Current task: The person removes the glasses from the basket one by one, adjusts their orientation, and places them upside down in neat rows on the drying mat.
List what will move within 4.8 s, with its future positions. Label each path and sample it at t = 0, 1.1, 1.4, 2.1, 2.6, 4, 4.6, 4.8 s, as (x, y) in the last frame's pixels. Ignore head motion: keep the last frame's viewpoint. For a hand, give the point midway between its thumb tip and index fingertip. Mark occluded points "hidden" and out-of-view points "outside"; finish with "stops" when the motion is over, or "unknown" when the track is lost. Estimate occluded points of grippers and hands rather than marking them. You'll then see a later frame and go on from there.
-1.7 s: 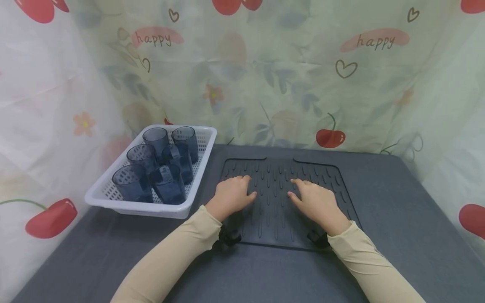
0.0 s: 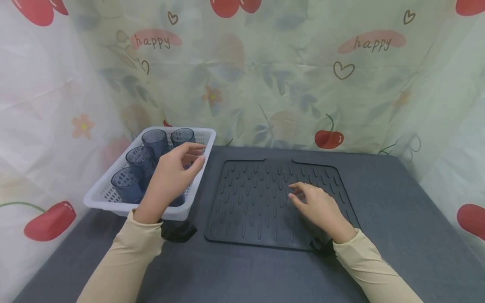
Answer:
left hand: (207, 153) (142, 147) (135, 150) (128, 158) (131, 164) (137, 167) stops

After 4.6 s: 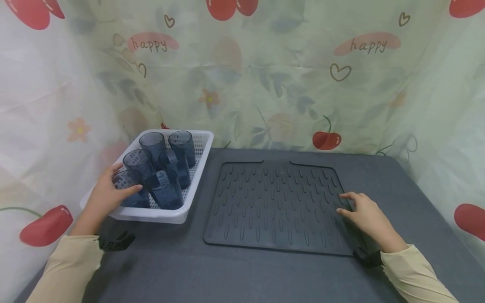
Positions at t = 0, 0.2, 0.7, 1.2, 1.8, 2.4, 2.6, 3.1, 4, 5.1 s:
dark blue translucent glass: (131, 189) (131, 189) (131, 189) (132, 188) (132, 188) (125, 184) (123, 183) (116, 174) (124, 152) (175, 160)
left hand: (136, 173) (136, 173) (137, 175) (138, 177) (138, 178) (130, 169) (129, 166) (120, 155) (126, 134) (173, 144)
right hand: (334, 202) (335, 204) (334, 212) (334, 214) (334, 214) (334, 215) (334, 214) (334, 214) (333, 211) (317, 190)

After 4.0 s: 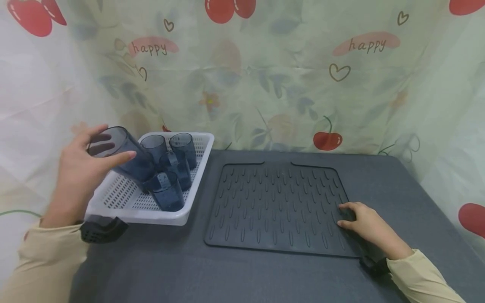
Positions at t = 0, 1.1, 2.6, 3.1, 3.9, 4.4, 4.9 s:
dark blue translucent glass: (124, 155) (174, 161) (235, 183) (243, 185) (253, 188) (260, 189) (262, 190)
left hand: (126, 137) (172, 146) (228, 168) (232, 171) (240, 175) (246, 176) (248, 177)
right hand: (334, 212) (318, 190) (293, 188) (290, 188) (281, 188) (274, 192) (274, 192)

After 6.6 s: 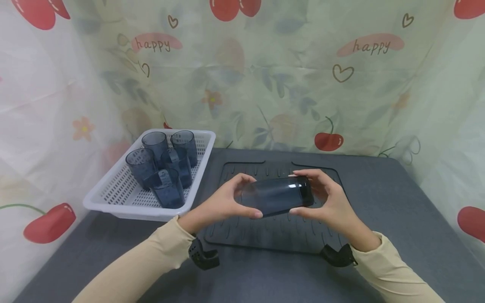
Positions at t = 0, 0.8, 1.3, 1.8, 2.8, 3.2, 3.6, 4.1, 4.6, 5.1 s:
dark blue translucent glass: (275, 195) (279, 200) (279, 201) (285, 199) (306, 183) (313, 176) (318, 172) (323, 167) stops
left hand: (258, 194) (266, 205) (269, 206) (262, 204) (254, 219) (254, 223) stops
right hand: (291, 190) (284, 191) (283, 189) (288, 187) (308, 168) (315, 159) (317, 154) (322, 150) (325, 150) (326, 151)

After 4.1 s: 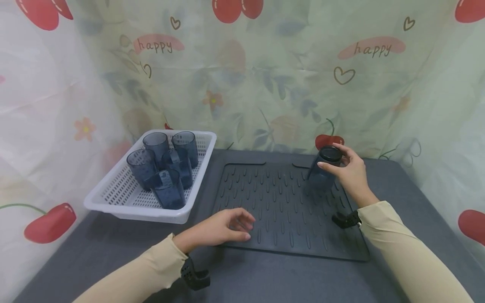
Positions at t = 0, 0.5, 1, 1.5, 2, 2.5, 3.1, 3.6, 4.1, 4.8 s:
left hand: (252, 226) (252, 225) (252, 225) (253, 226) (253, 223) (246, 205) (210, 175) (174, 159) (166, 162) (167, 171)

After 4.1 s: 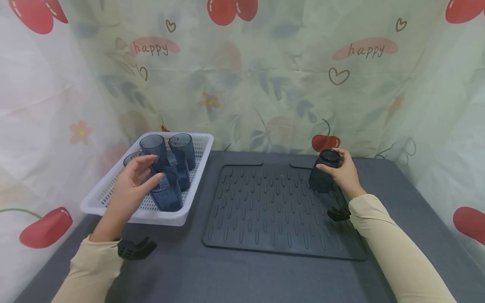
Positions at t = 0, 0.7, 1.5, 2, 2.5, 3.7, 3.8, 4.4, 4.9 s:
left hand: (163, 164) (164, 173) (169, 180) (170, 181) (170, 182) (170, 182) (170, 182) (167, 180) (164, 173)

